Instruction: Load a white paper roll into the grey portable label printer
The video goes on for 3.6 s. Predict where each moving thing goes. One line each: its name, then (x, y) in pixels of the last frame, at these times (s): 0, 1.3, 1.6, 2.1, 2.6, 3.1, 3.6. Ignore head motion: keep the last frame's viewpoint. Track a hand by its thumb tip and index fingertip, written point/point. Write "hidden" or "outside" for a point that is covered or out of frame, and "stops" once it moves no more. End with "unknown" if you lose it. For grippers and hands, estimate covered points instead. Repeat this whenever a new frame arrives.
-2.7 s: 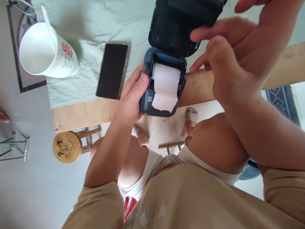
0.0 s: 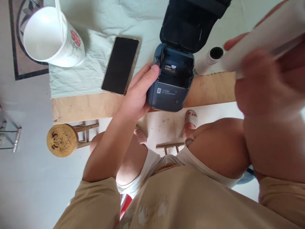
thick white paper roll with narrow core: (262, 38) (176, 80) (173, 95) (169, 103) stops
left hand: (155, 62)/(165, 72) (170, 90)/(164, 54) (173, 91)/(168, 57) (167, 81)/(167, 64) (160, 64)/(148, 43) (140, 65)/(131, 47) (104, 40)/(105, 36)

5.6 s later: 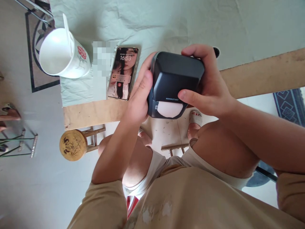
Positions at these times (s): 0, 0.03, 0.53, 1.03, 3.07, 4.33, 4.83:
grey portable label printer: (173, 85) (173, 85) (166, 82) (168, 85) (172, 86) (169, 88) (169, 89)
thin white paper roll with wide core: (216, 53) (216, 53) (216, 53) (216, 53) (216, 53) (187, 70) (172, 85)
thick white paper roll with narrow core: (170, 109) (170, 109) (167, 101) (169, 94) (236, 41) stops
left hand: (145, 61)/(162, 53) (145, 61)/(162, 53) (142, 65)/(161, 63) (142, 62)/(160, 61) (156, 69)/(170, 64) (158, 74)/(163, 59) (161, 77)/(164, 61)
right hand: (177, 95)/(180, 56) (178, 95)/(181, 56) (174, 91)/(176, 52) (180, 84)/(195, 57) unknown

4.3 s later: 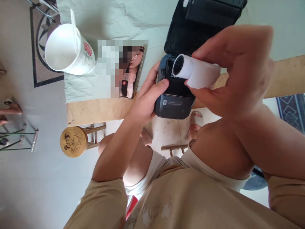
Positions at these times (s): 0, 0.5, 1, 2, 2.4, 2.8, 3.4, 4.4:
thin white paper roll with wide core: (196, 70) (179, 85) (180, 86) (177, 105) (177, 106) (175, 104) (178, 103) (180, 87)
left hand: (166, 73)/(171, 58) (169, 76)/(173, 60) (177, 92)/(167, 56) (171, 85)/(172, 74) (155, 70)/(169, 75) (155, 70)/(164, 80) (159, 67)/(176, 76) (170, 71)/(178, 75)
right hand: (193, 84)/(194, 58) (181, 93)/(182, 94) (220, 62)/outside (179, 98)/(180, 61) (197, 81)/(194, 51) (182, 100)/(182, 60) (186, 98)/(189, 63) (182, 91)/(185, 77)

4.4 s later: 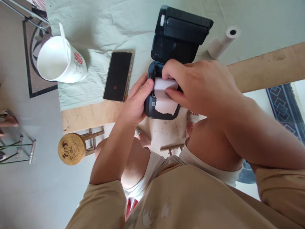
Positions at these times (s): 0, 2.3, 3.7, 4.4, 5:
grey portable label printer: (164, 90) (163, 87) (161, 87) (158, 86) (155, 81)
thin white paper roll with wide core: (165, 88) hidden (184, 79) stops
thick white paper roll with narrow core: (224, 42) (191, 64) (164, 100) (162, 105) (156, 101)
left hand: (151, 74)/(161, 77) (147, 73)/(159, 75) (162, 97)/(151, 64) (143, 76)/(155, 66) (128, 69)/(155, 69)
right hand: (167, 92)/(169, 79) (188, 84)/(198, 31) (177, 90)/(180, 83) (165, 91)/(167, 70) (166, 89)/(164, 67)

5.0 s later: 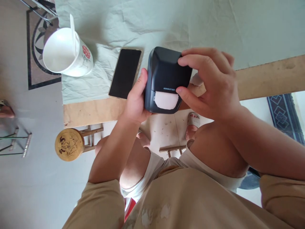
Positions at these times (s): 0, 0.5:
right hand: (178, 89)/(179, 66) (177, 95)/(177, 63)

